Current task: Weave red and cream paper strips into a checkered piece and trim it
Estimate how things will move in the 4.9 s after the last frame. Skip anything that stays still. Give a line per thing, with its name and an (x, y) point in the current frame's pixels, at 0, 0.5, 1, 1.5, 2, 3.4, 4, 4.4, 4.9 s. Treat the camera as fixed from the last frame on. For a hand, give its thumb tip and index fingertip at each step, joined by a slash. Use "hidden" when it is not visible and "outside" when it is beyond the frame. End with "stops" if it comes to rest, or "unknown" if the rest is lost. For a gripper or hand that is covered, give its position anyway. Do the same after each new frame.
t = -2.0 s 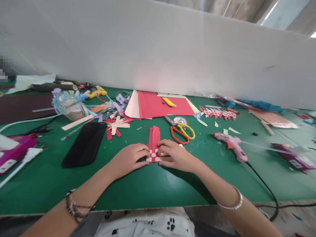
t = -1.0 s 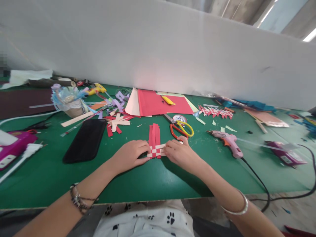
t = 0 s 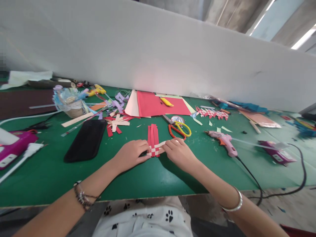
left hand: (151, 156)/(149, 155) (151, 157)/(151, 154) (151, 157)/(151, 153) (142, 160)/(151, 154) (138, 164)/(150, 156) (159, 156)/(154, 149) (157, 158)/(154, 149) (155, 155)/(155, 155) (155, 155)/(155, 155)

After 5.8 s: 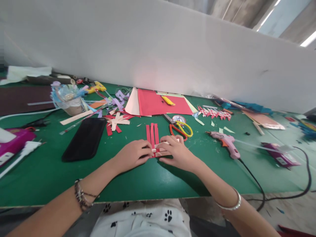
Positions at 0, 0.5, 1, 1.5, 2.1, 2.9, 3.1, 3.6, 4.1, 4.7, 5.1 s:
left hand: (150, 156)/(152, 158) (150, 156)/(152, 158) (150, 156)/(152, 159) (150, 156)/(152, 159) (150, 155)/(154, 154) (151, 157)/(153, 149) (151, 157)/(153, 150) stops
right hand: (162, 156)/(159, 150) (158, 159)/(157, 151) (158, 159)/(158, 151) (159, 158)/(157, 151) (158, 157)/(157, 152) (161, 148)/(159, 149) (166, 145)/(161, 148) (165, 146)/(162, 148) (171, 145)/(172, 147) (171, 152)/(172, 150) (173, 150)/(171, 150)

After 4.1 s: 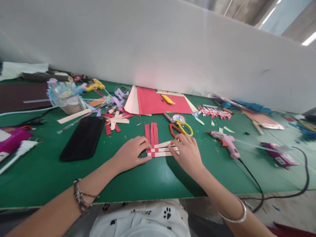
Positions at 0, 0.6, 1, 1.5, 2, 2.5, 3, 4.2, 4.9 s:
left hand: (151, 157)/(151, 151) (151, 156)/(151, 151) (151, 157)/(151, 151) (151, 156)/(152, 151) (151, 156)/(152, 151) (151, 156)/(151, 151) (151, 156)/(152, 150) (143, 172)/(153, 157) (140, 172)/(154, 157)
right hand: (171, 145)/(172, 147) (171, 152)/(172, 149) (173, 149)/(171, 150) (169, 151)/(170, 151) (170, 149)/(166, 150) (163, 149)/(160, 142) (167, 148)/(163, 149) (168, 149)/(166, 151) (158, 157)/(155, 148)

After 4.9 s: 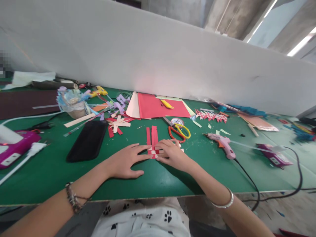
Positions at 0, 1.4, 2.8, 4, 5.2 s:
left hand: (141, 173)/(154, 158) (140, 171)/(153, 158) (140, 170)/(153, 159) (155, 157)/(157, 148) (146, 174)/(157, 157)
right hand: (157, 158)/(155, 150) (161, 143)/(160, 146) (166, 147)/(163, 149) (169, 147)/(166, 149) (169, 147)/(166, 147)

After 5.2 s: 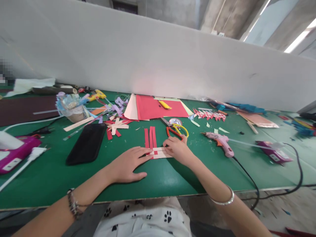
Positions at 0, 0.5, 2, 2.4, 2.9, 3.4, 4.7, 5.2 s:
left hand: (145, 175)/(155, 157) (144, 183)/(155, 158) (157, 156)/(152, 158) (151, 150)/(148, 159) stops
right hand: (168, 147)/(165, 148) (168, 147)/(165, 148) (153, 150)/(148, 144) (166, 154)/(162, 151) (175, 154)/(169, 158) (156, 160)/(155, 151) (158, 157)/(157, 149) (220, 144)/(224, 142)

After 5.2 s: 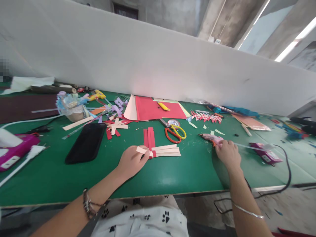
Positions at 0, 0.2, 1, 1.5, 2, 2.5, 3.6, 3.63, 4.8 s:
light pink hot glue gun: (216, 141) (217, 141) (215, 134) (178, 144) (174, 145) (177, 144) (193, 144) (194, 144) (219, 146)
right hand: (216, 145)/(220, 143) (219, 145)/(221, 148) (208, 143)/(216, 145) (181, 156)/(185, 147) (179, 157)/(181, 148) (184, 155)/(184, 148) (201, 156)/(200, 150) (201, 156)/(200, 150) (213, 146)/(219, 145)

